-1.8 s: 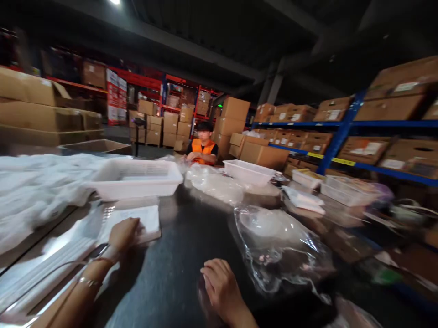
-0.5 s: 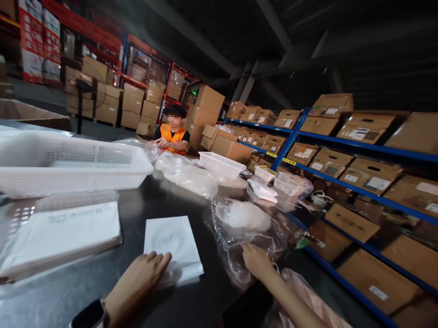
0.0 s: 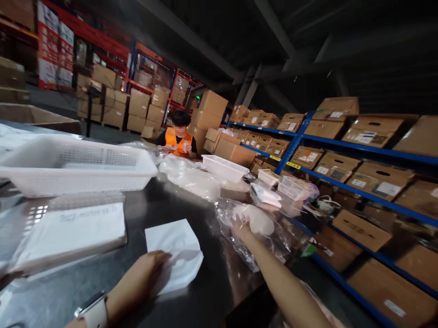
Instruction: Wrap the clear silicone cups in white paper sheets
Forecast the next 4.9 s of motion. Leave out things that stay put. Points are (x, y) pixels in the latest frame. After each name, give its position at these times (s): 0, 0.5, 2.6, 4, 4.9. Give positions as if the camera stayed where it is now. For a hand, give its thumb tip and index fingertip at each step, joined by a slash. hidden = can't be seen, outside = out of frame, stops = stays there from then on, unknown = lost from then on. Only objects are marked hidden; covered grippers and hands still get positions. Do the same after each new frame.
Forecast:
white paper wrapper: (175, 253) (178, 254) (187, 250) (186, 270) (193, 248)
left hand: (164, 262)/(174, 265) (162, 271)/(169, 278) (165, 271)/(170, 252) (146, 272)/(179, 245) (178, 258)/(183, 263)

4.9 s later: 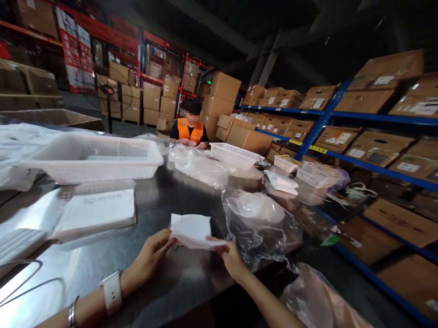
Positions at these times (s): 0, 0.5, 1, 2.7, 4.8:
left hand: (176, 239)/(182, 244) (171, 222)/(170, 232) (164, 222)/(168, 222) (102, 219)/(106, 219) unknown
right hand: (214, 242)/(205, 244) (212, 224)/(209, 237) (211, 230)/(211, 222) (224, 250)/(219, 246) (242, 207)/(238, 205)

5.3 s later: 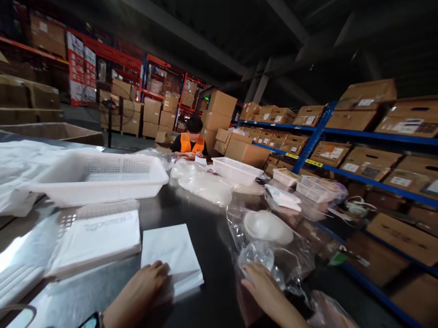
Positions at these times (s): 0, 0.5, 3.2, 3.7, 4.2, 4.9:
white paper wrapper: (171, 259) hidden (183, 247) (189, 257) (188, 280) (195, 279)
right hand: (246, 278)/(241, 271) (259, 272)/(243, 261) (166, 278)/(161, 280) unknown

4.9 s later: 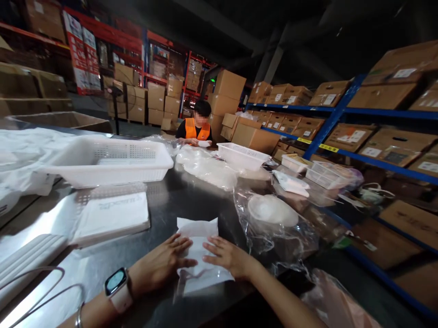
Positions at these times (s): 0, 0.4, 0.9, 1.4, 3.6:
white paper wrapper: (200, 252) (201, 240) (200, 234) (192, 246) hidden
white paper wrapper: (114, 214) (114, 214) (114, 214) (114, 214) (122, 213)
left hand: (176, 272)/(200, 264) (186, 260)/(198, 247) (184, 237)/(189, 244) (176, 233)/(178, 243) (117, 218)/(118, 222)
right hand: (214, 271)/(202, 260) (225, 237)/(216, 241) (224, 229)/(221, 242) (212, 228)/(215, 246) (198, 259)/(191, 256)

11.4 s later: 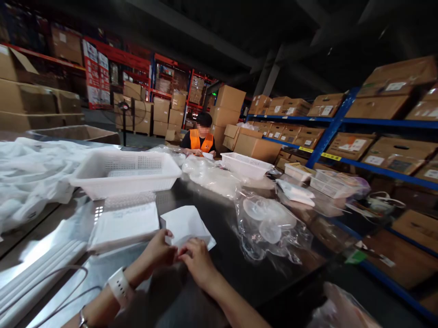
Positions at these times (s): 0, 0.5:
white paper wrapper: (187, 226) (190, 237)
left hand: (184, 246)/(173, 238) (168, 260)/(171, 248)

